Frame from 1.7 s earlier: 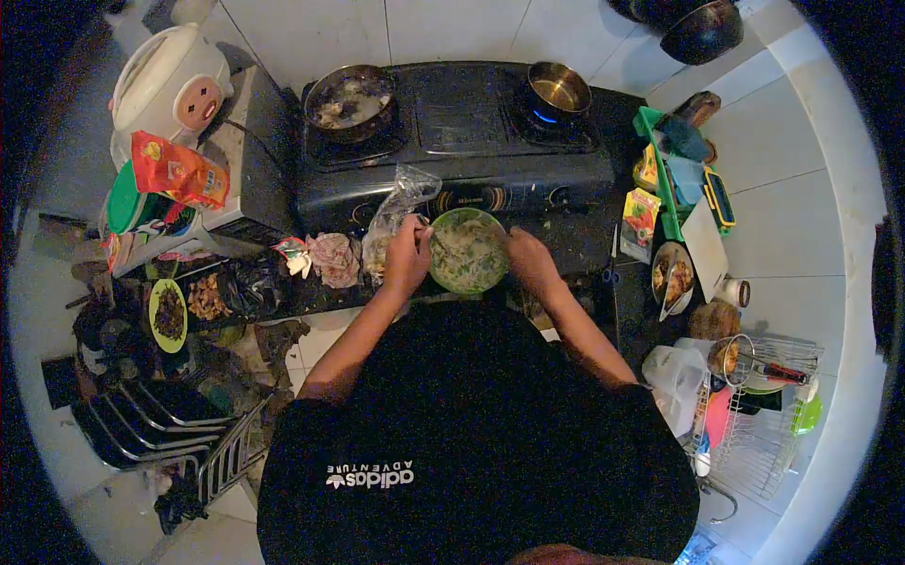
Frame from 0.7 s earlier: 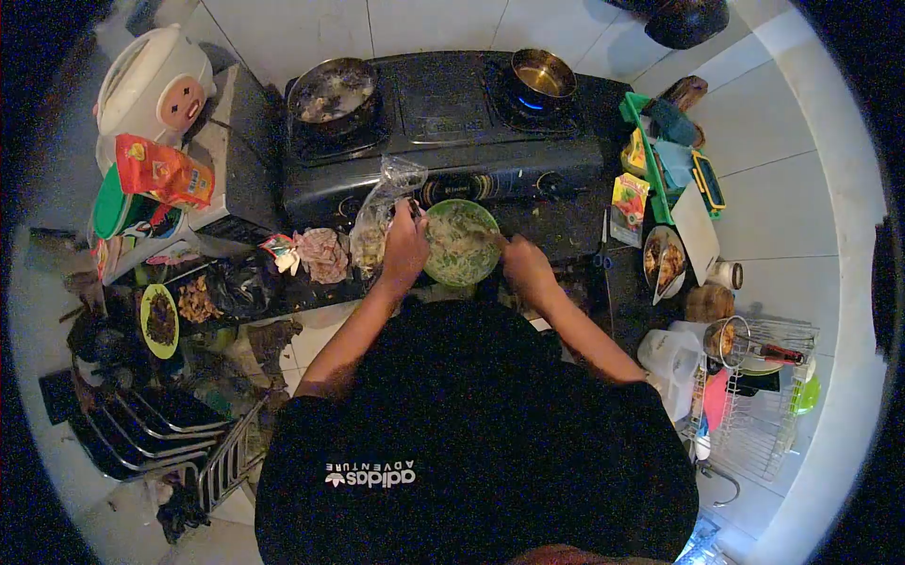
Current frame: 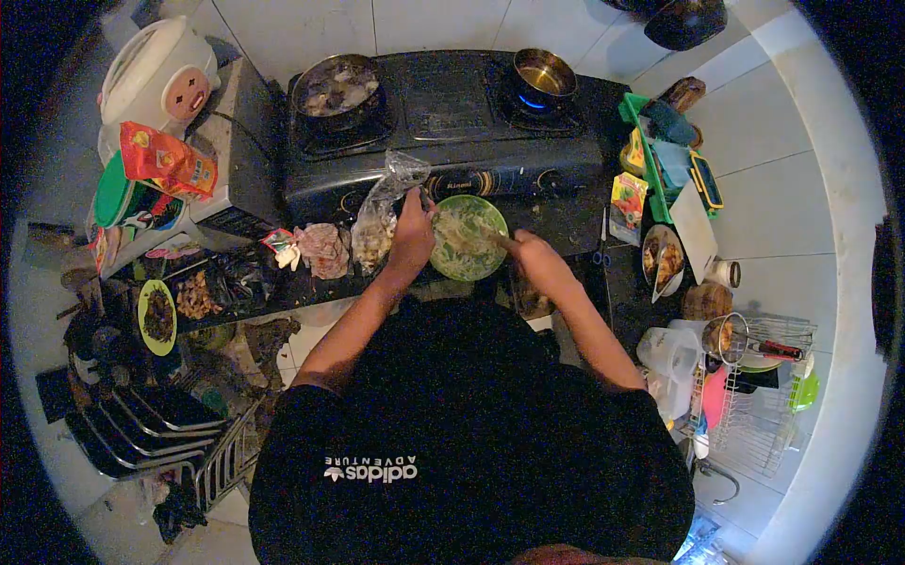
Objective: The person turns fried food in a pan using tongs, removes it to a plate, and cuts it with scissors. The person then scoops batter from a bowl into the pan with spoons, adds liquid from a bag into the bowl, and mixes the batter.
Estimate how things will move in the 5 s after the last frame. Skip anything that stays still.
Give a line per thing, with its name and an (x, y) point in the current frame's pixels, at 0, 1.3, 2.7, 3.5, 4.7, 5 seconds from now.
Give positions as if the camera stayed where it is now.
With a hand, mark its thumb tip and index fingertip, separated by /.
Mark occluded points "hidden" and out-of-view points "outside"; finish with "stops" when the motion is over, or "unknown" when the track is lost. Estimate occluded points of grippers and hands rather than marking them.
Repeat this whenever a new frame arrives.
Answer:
large metal spoon: (493, 236) (492, 250) (474, 251) (546, 171) (566, 79) (571, 77)
small metal spoon: (428, 205) (431, 203) (431, 216) (479, 164) (578, 60) (571, 60)
left hand: (428, 212)/(423, 194) (424, 211)/(422, 185) (426, 203)/(423, 192) (458, 158)/(455, 153) (577, 49)/(574, 44) (569, 51)/(566, 47)
right hand: (522, 256)/(495, 234) (517, 271)/(510, 259) (495, 262)/(489, 272) (580, 190)/(569, 203) (580, 87)/(581, 92) (585, 82)/(585, 90)

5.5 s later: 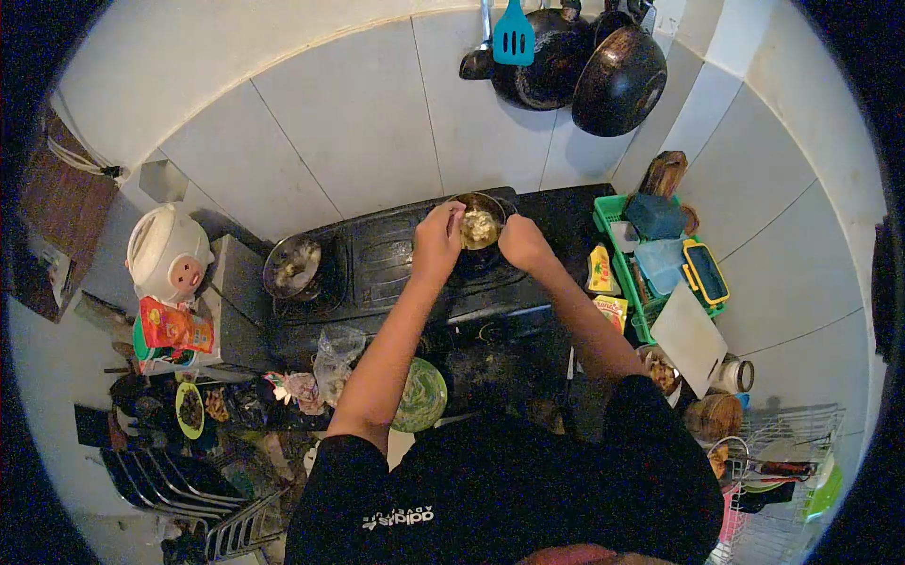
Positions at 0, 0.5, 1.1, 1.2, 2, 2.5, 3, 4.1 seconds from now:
small metal spoon: (467, 219) (460, 217) (468, 216) (468, 216) (461, 211) (448, 215) (441, 203) (435, 206)
left hand: (460, 212)/(458, 205) (454, 214)/(452, 207) (461, 210)/(460, 203) (460, 211)/(459, 203) (448, 211)/(448, 205) (436, 212)/(436, 204) (425, 199)/(426, 192) (423, 201)/(424, 194)
right hand: (504, 230)/(510, 235) (510, 236)/(514, 239) (499, 235)/(502, 237) (499, 235)/(502, 238) (518, 223)/(520, 226) (500, 219)/(506, 216) (502, 217)/(508, 211) (509, 199)/(519, 192)

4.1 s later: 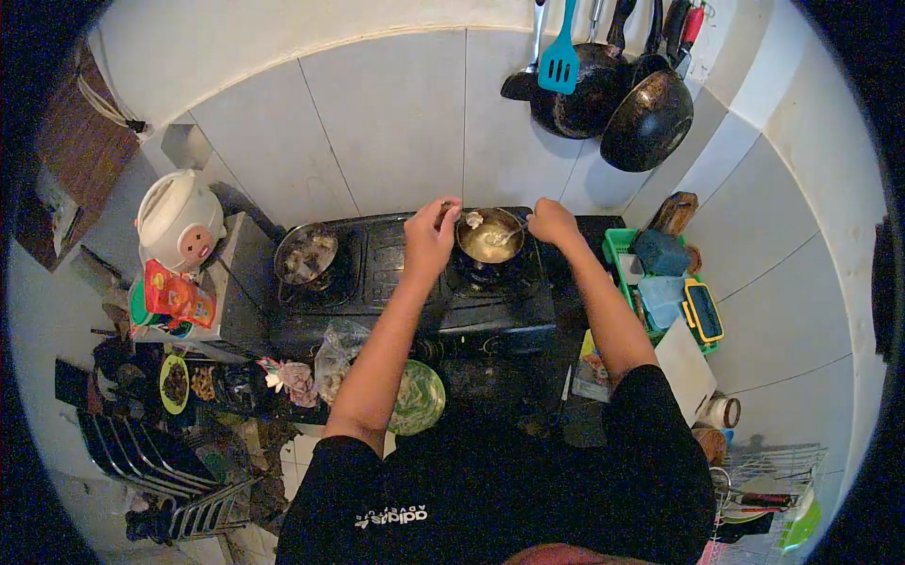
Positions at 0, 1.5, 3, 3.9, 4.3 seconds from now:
left hand: (454, 208)/(455, 201) (449, 205)/(450, 200) (445, 204)/(445, 196) (440, 203)/(442, 195) (437, 202)/(438, 194)

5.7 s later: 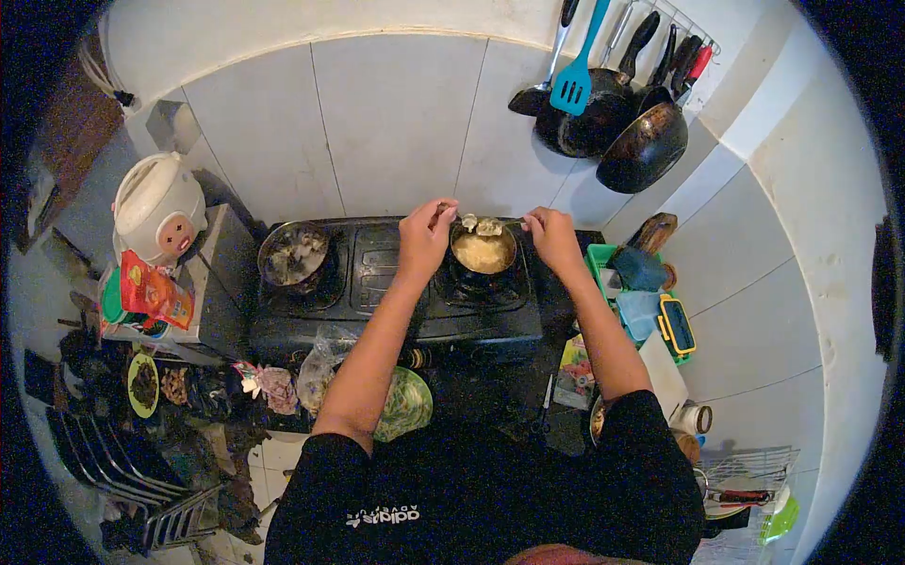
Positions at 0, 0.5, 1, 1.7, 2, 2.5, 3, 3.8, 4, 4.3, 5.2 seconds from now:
large metal spoon: (502, 226) (510, 244) (512, 233) (495, 243) (490, 246) (503, 237) (515, 227) (531, 253) (494, 315) (419, 404) (425, 419)
small metal spoon: (461, 219) (468, 217) (465, 213) (462, 212) (459, 214) (459, 212) (463, 214) (442, 218) (409, 267) (370, 385) (372, 384)
left hand: (451, 209)/(452, 202) (459, 208)/(460, 202) (457, 206)/(460, 200) (451, 204)/(454, 198) (453, 207)/(453, 201) (450, 205)/(451, 199) (455, 209)/(457, 202) (403, 222)/(404, 213) (359, 275)/(361, 265) (347, 380)/(352, 375) (364, 395)/(375, 385)
right hand: (528, 217)/(529, 222) (529, 231)/(536, 236) (531, 223)/(536, 229) (519, 228)/(517, 239) (507, 232)/(513, 238) (526, 223)/(528, 231) (536, 234)/(535, 230) (569, 281)/(557, 279) (537, 344)/(525, 341) (450, 410)/(445, 416) (570, 470)/(567, 471)

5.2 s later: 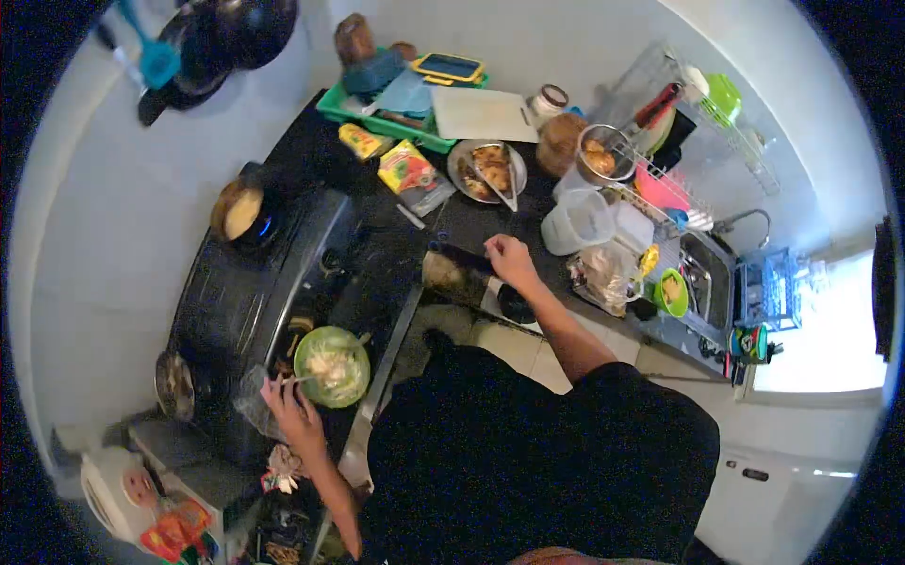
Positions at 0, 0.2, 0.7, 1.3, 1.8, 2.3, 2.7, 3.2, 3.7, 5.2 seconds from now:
dark metal spoon: hidden hidden hidden hidden hidden (312, 503) (308, 480) (253, 376) hidden hidden
clear plastic bag of food: (254, 400) (254, 400) (254, 400) (254, 400) (254, 400) (254, 400) (254, 400) (288, 427) (289, 425) (300, 404)
left hand: (299, 393)/(292, 378) (309, 382)/(303, 367) (347, 403)/(335, 385) (326, 464)/(317, 466) (319, 461)/(319, 464) (321, 510)/(328, 504) (316, 484)/(310, 474) (249, 412)/(241, 406) (290, 455)/(260, 458) (305, 437)/(284, 440)
right hand: (492, 242)/(492, 245) (495, 254)/(486, 253) (377, 299)/(366, 301) (355, 398)/(349, 398) (337, 463)/(332, 460) (325, 483)/(333, 481) (294, 462)/(302, 463) (265, 351)/(261, 345) (272, 404)/(275, 399) (291, 408)/(295, 402)

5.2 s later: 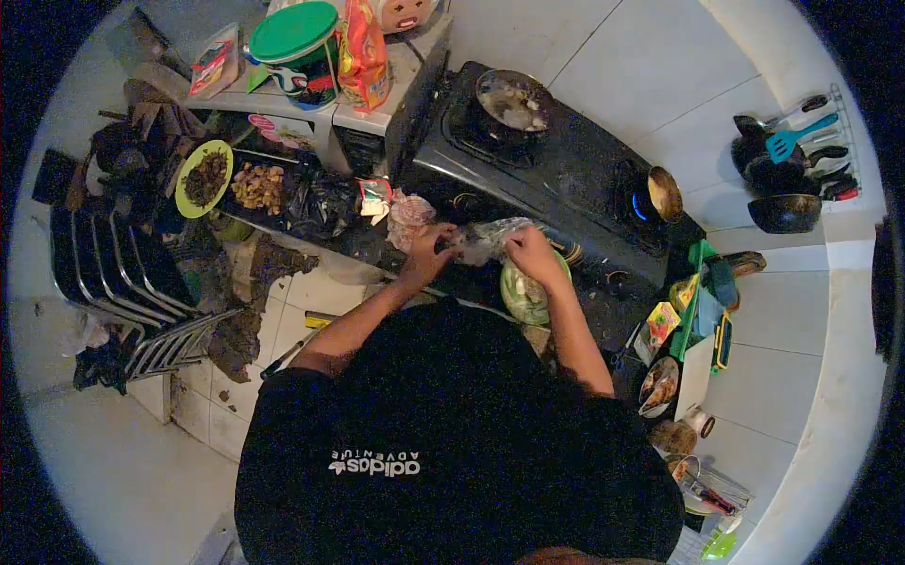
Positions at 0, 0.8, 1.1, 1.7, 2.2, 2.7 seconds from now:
dark metal spoon: hidden hidden (531, 251) (547, 254) (575, 251) (585, 180)
right hand: (506, 245)/(508, 247) (534, 255)/(527, 264) (552, 263)/(546, 270) (572, 272)/(560, 276) (602, 274)/(591, 278) (617, 206)/(605, 211)

